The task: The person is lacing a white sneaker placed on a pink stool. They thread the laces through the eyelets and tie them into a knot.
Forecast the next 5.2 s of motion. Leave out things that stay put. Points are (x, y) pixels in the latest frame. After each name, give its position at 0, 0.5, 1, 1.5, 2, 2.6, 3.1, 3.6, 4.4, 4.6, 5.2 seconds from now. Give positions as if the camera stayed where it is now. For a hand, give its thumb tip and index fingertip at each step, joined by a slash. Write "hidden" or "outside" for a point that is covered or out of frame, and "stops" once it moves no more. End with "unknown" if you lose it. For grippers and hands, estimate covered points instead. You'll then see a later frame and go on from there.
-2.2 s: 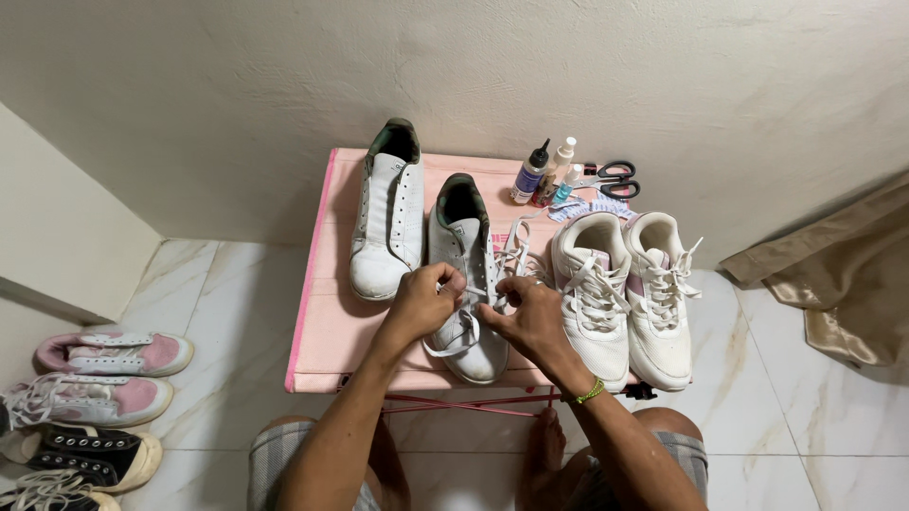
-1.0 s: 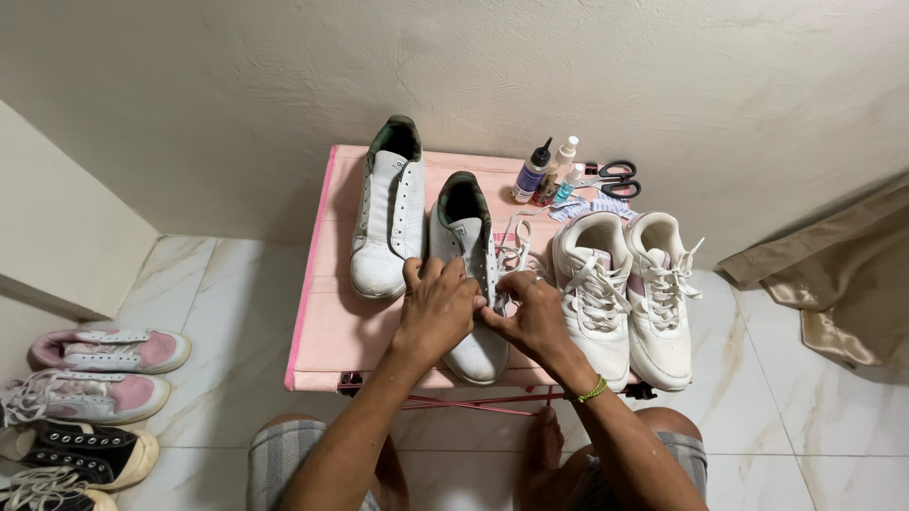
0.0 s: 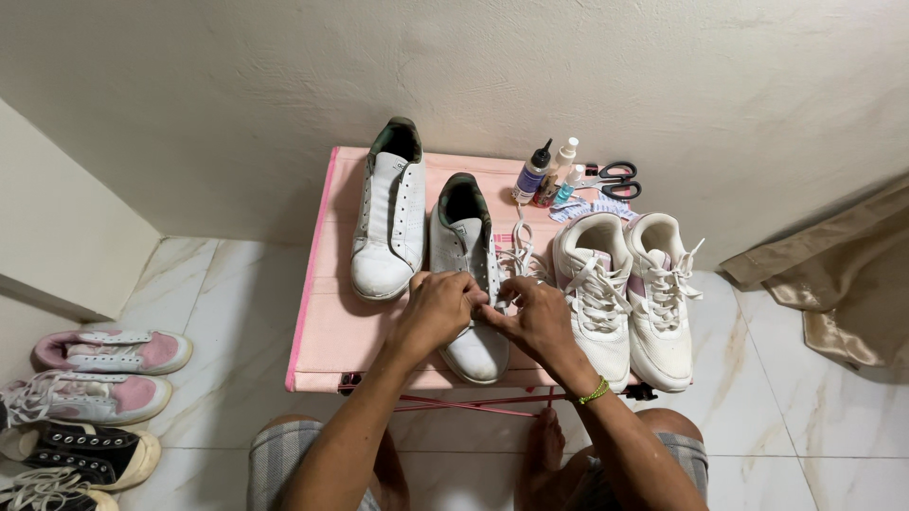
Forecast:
white shoelace: (479, 305) (485, 302) (479, 289) (464, 312) (462, 297) (462, 308) (465, 314) (469, 310) (477, 312) stops
left hand: (486, 292)/(476, 302) (483, 297)/(471, 302) (488, 299)/(479, 297) (477, 251)/(473, 265) (451, 273)/(441, 267) (466, 254)/(455, 239) (485, 288)/(477, 296) (484, 275)/(478, 287) (486, 294)/(473, 283) (485, 290)/(477, 297) (486, 297)/(473, 297)
right hand: (484, 308)/(505, 298) (482, 310)/(503, 297) (483, 311)/(502, 290) (479, 310)/(501, 288) (479, 305)/(501, 286) (480, 306)/(501, 287) (478, 306)/(502, 288) (477, 306)/(505, 297) (479, 309)/(507, 323) stops

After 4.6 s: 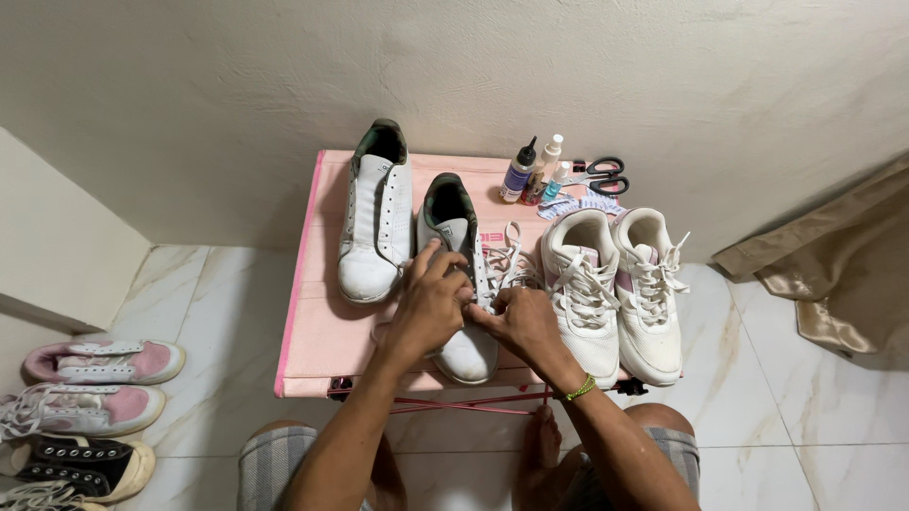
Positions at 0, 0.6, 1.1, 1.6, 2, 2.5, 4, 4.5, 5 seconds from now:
white shoelace: (466, 311) (470, 310) (484, 303) (486, 302) (463, 308) (466, 309) (472, 306) (459, 314) (476, 311)
left hand: (473, 291)/(466, 297) (475, 297)/(462, 298) (484, 295)/(467, 294) (481, 292)/(467, 300) (460, 289)/(456, 303) (477, 293)/(470, 297) (479, 296)/(473, 301) (459, 281)/(460, 275) (461, 288)/(459, 281)
right hand: (466, 308)/(496, 321) (468, 306)/(497, 320) (468, 310)/(496, 315) (474, 303)/(493, 298) (477, 298)/(491, 302) (477, 301)/(485, 305) (482, 302)/(487, 312) (488, 292)/(496, 303) (510, 274)/(512, 258)

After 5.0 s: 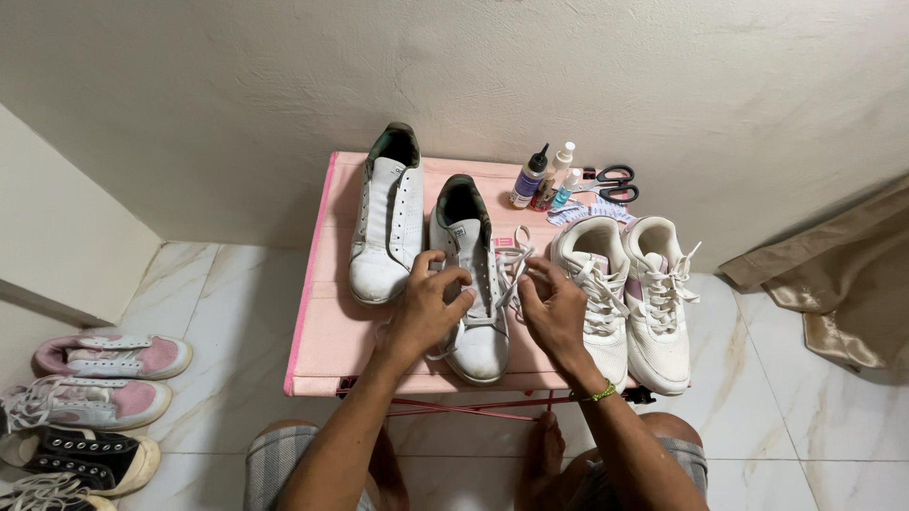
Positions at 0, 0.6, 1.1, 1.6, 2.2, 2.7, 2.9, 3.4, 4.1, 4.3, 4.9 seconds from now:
white shoelace: (484, 315) (465, 313) (470, 318) (466, 315) (472, 312) (472, 310) (476, 304) (476, 310) stops
left hand: (470, 291)/(468, 285) (473, 321)/(478, 277) (480, 296)/(473, 301) (463, 287)/(465, 301) (463, 313)/(467, 307) (451, 305)/(467, 303) (451, 305)/(467, 302) (466, 306)/(477, 297) (482, 311)/(478, 307) (482, 316)/(480, 305) (474, 300)/(468, 311)
right hand: (519, 279)/(521, 263) (479, 331)/(477, 318) (482, 317)/(475, 308) (479, 313)/(484, 316) (485, 321)/(483, 308) (484, 313)/(483, 300) (501, 301)/(502, 294) (493, 299)/(488, 297) (485, 293)/(492, 303) (489, 292)/(488, 305) (502, 284)/(500, 281)

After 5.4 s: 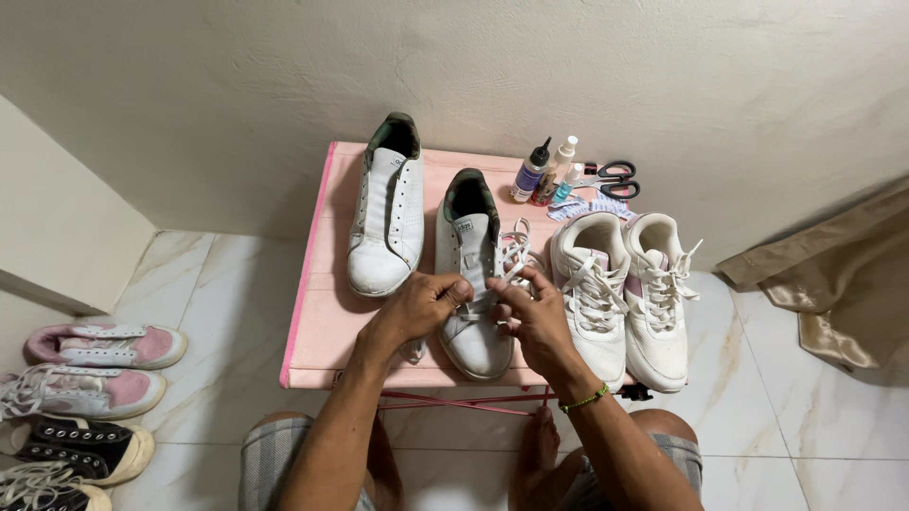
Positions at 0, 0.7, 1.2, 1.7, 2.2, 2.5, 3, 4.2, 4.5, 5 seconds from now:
left hand: (471, 281)/(467, 306) (449, 254)/(477, 287) (448, 250)/(473, 288) (459, 281)/(475, 288) stops
right hand: (498, 283)/(506, 271) (492, 281)/(493, 275) (502, 282)/(508, 272) (502, 278)/(505, 261) (496, 284)/(504, 265) (510, 274)/(510, 263) (510, 276)/(531, 248) (485, 270)/(505, 273) (494, 271)/(495, 280) (516, 268)/(516, 270)

